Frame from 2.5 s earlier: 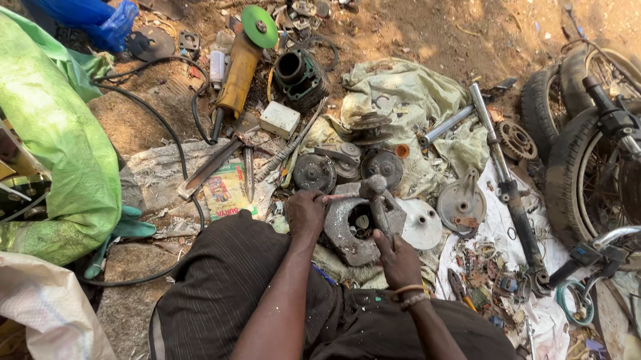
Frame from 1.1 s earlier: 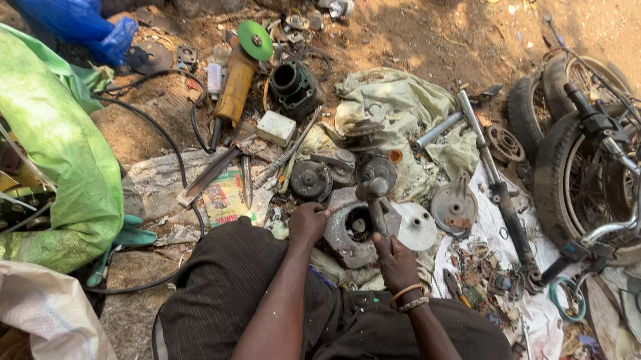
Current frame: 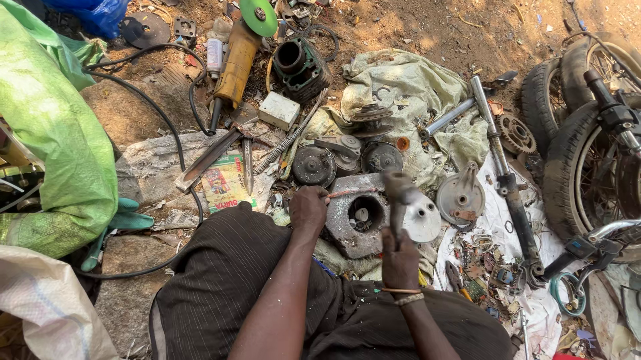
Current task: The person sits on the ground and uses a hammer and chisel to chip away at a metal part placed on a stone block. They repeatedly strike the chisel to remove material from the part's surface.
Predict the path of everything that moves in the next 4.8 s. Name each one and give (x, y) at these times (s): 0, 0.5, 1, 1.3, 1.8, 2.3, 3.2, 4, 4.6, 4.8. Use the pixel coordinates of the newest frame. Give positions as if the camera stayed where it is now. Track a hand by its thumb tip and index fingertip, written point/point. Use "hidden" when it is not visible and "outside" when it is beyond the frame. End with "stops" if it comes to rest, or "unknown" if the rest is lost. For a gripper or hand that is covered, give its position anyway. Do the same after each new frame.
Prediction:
steel hammer: (398, 210) (397, 205) (399, 198) (419, 214) (425, 242) (423, 254) (346, 223) stops
thin reddish metal rod: (346, 193) (344, 194) (340, 189) (342, 200) (336, 192) (350, 178) (415, 144) (386, 170) (406, 173) (387, 180)
left hand: (325, 195)/(324, 194) (325, 197)/(323, 195) (320, 196)/(318, 192) (330, 205)/(327, 204) (323, 197)/(320, 199) (326, 190)/(322, 202) (310, 135)/(304, 131) (288, 120)/(288, 119) (249, 112)/(264, 113) (251, 113)/(264, 115)
right hand: (385, 225)/(385, 240) (381, 221)/(377, 227) (383, 213)/(381, 222) (413, 240)/(403, 261) (419, 264)/(405, 281) (422, 267)/(405, 285) (423, 155)/(426, 149) (406, 183)/(407, 187) (410, 184)/(412, 179) (403, 184)/(405, 181)

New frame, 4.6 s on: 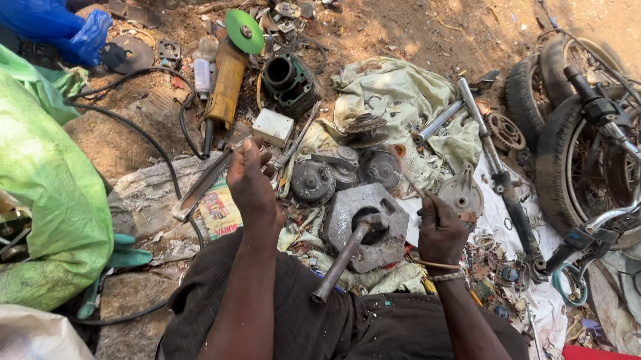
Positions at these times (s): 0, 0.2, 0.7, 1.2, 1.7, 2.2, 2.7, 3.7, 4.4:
steel hammer: (354, 243) (354, 243) (354, 243) (354, 243) (354, 243) (364, 239) (469, 215) (449, 215) (377, 217)
thin reddish metal rod: (413, 184) (393, 193) (367, 197) (356, 199) (372, 200) (346, 195) (345, 198) (345, 202) (339, 210)
left hand: (245, 138)/(260, 136) (247, 139)/(261, 138) (346, 159)/(358, 168) (331, 160)/(343, 166) (343, 200)/(347, 203) (331, 207)/(329, 206) (331, 208)/(328, 212) (322, 210)/(322, 213) (321, 214)/(320, 215)
right hand: (418, 196)/(419, 190) (411, 197)/(412, 192) (401, 209)/(388, 207) (389, 222)/(375, 231) (404, 199)/(398, 196) (354, 237)/(351, 239) (425, 239)/(426, 234) (418, 231)/(423, 229) (373, 231)/(384, 239)

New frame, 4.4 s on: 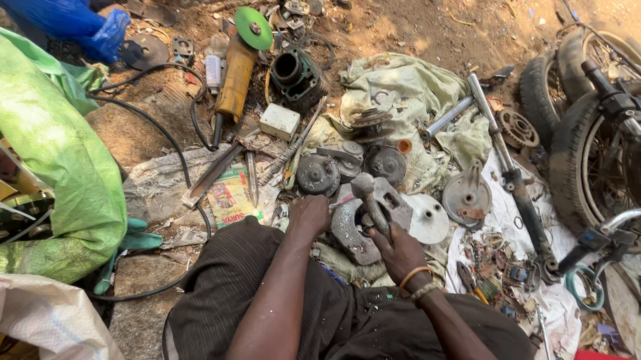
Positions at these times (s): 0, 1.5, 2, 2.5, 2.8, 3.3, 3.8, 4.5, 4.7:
steel hammer: (374, 208) (399, 209) (371, 207) (380, 207) (382, 214) (374, 210) (387, 207) (379, 197) (397, 202)
thin reddish metal rod: (340, 203) (346, 197) (339, 196) (344, 197) (345, 196) (341, 196) (347, 192) (346, 197) (346, 197)
left hand: (322, 206)/(322, 208) (325, 201)/(323, 202) (327, 202)/(322, 203) (329, 198)/(322, 200) (331, 200)/(322, 204) (331, 198)/(324, 200) (334, 197)/(330, 196) (323, 190)/(324, 190) (325, 191)/(322, 198)
right hand: (371, 223)/(382, 232) (381, 223)/(388, 233) (372, 221)/(376, 234) (377, 225)/(384, 243) (372, 229)/(376, 239) (370, 226)/(374, 243) (378, 225)/(385, 241) (378, 221)/(383, 235) (381, 222)/(387, 232)

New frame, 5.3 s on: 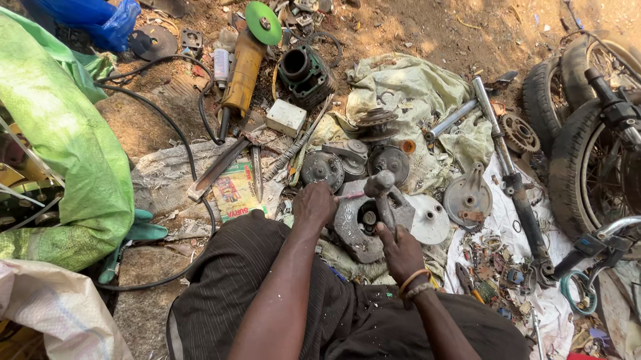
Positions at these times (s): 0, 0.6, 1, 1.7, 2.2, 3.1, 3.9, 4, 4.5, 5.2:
steel hammer: (384, 205) (410, 202) (395, 206) (370, 209) (412, 211) (388, 194) (386, 208) (383, 201) (380, 217) (390, 211)
left hand: (326, 190)/(331, 187) (335, 200)/(325, 201) (333, 204)/(329, 209) (333, 200)/(329, 210) (340, 197)/(333, 195) (336, 196)/(331, 194) (328, 185)/(325, 194) (329, 182)/(325, 191) (325, 182)/(330, 183) (330, 192)/(328, 197)
right hand: (379, 221)/(383, 239) (402, 231)/(399, 247) (391, 229)/(394, 247) (373, 227)/(374, 241) (405, 238)/(399, 258) (380, 223)/(386, 240) (380, 224)/(383, 239) (377, 222)/(381, 245) (376, 229)/(380, 251) (386, 227)/(387, 245)

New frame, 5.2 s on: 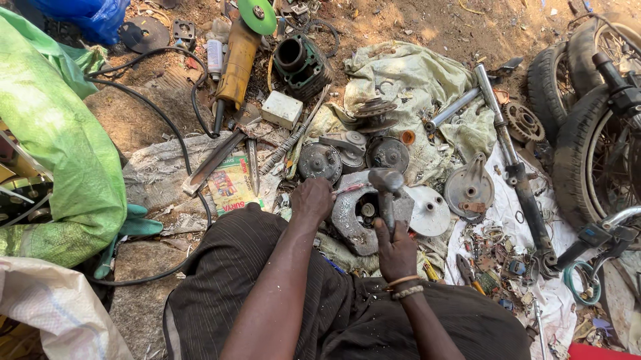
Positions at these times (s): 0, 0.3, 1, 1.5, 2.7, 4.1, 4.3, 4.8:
steel hammer: (387, 202) (397, 245) (385, 265) stops
thin reddish metal rod: (348, 189) (349, 184) (381, 204) (359, 186) (364, 170) (405, 172) (402, 189) (368, 195)
left hand: (326, 185)/(325, 191) (335, 187)/(333, 191) (364, 206)/(365, 200) (343, 186)/(339, 187) (346, 183)/(352, 177) (293, 148)/(285, 140) (295, 150)/(285, 140) (318, 161)/(317, 153)
right hand: (383, 218)/(385, 236) (393, 264)/(386, 281) (410, 206)/(410, 200) (443, 196)/(441, 195) (401, 202)/(404, 192) (409, 190)/(412, 188) (407, 190)/(412, 187) (387, 211)/(392, 208)

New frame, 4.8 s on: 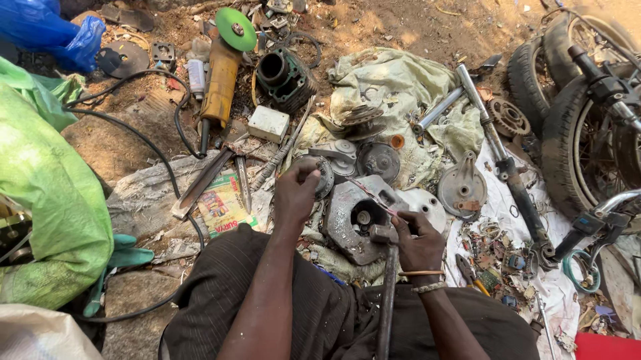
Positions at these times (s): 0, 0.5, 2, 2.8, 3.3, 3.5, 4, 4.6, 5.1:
steel hammer: (390, 265) (390, 265) (390, 265) (396, 264) (393, 260) (395, 259) (408, 284) stops
bent greenish metal tube: (295, 137) (295, 137) (295, 137) (295, 137) (295, 137) (301, 133) (311, 155) (457, 236) (437, 264)
left hand: (319, 167)/(318, 158) (335, 162)/(348, 163) outside (300, 267)/(289, 267) (288, 184)/(280, 174) (276, 177)/(274, 183) (299, 187)/(295, 182) (458, 222)/(442, 213) (490, 216)/(477, 206)
right hand: (394, 213)/(399, 208) (392, 234)/(395, 225) (422, 262)/(420, 251) (395, 258)/(404, 275) (384, 262)/(400, 279) (385, 261)/(401, 276) (417, 248)/(409, 255) (465, 244)/(452, 228) (455, 240)/(455, 233)

